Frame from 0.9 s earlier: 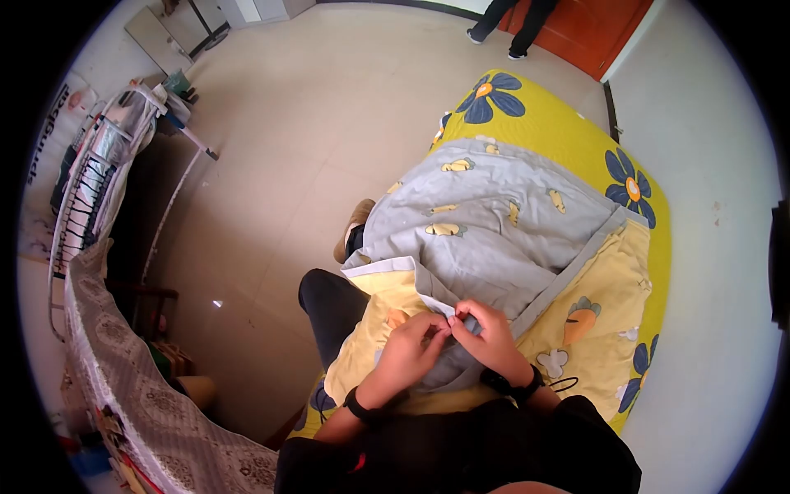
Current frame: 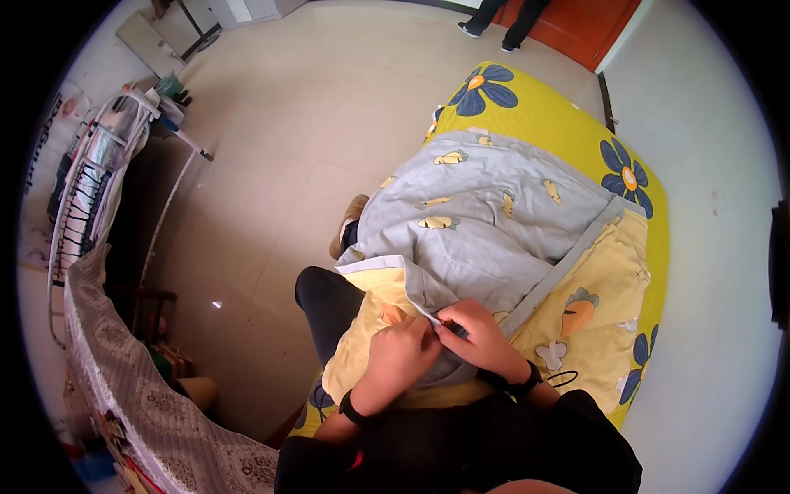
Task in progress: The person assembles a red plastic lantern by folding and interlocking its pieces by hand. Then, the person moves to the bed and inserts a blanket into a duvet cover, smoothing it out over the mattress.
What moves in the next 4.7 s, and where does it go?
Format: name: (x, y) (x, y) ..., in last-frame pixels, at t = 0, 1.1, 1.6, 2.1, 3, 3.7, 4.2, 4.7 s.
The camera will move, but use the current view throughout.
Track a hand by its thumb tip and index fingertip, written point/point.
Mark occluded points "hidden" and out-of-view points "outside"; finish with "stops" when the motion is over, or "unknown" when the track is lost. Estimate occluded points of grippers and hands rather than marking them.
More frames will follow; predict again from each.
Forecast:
yellow and grey carrot-print duvet cover: (490, 266) (487, 265) (485, 265) (474, 265) (435, 279) (446, 289) (458, 273) (514, 277)
left hand: (432, 336)/(424, 333) (444, 335)/(435, 316) (429, 327)/(430, 307) (420, 341)/(435, 310) (295, 299)/(298, 299) (224, 311)/(215, 293) (249, 254)/(229, 231) (419, 301)/(415, 269)
right hand: (441, 330)/(442, 320) (447, 326)/(450, 318) (433, 340)/(440, 327) (428, 339)/(427, 293) (469, 329)/(465, 288) (434, 367)/(435, 342) (545, 207)/(548, 184) (555, 263)/(554, 251)

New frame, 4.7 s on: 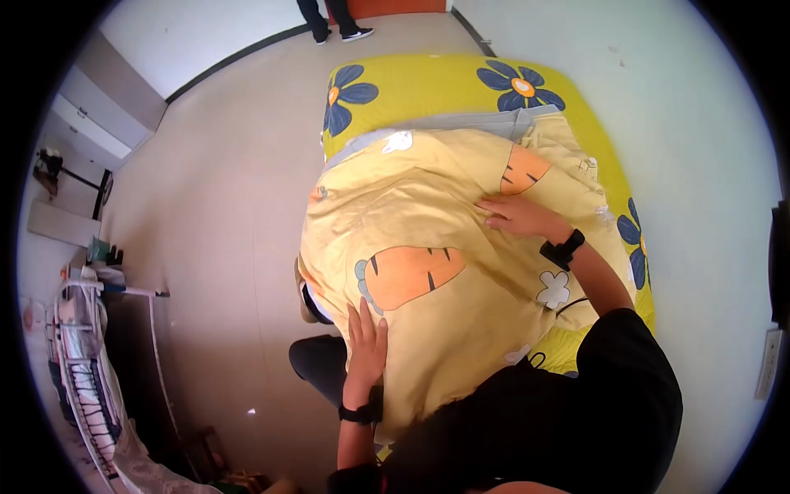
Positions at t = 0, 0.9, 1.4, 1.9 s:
yellow and grey carrot-print duvet cover: (457, 253) (465, 238) (460, 249) (457, 247)
right hand: (488, 215)/(482, 204) (515, 196)/(510, 186) (519, 195)/(511, 184) (556, 141)/(553, 137)

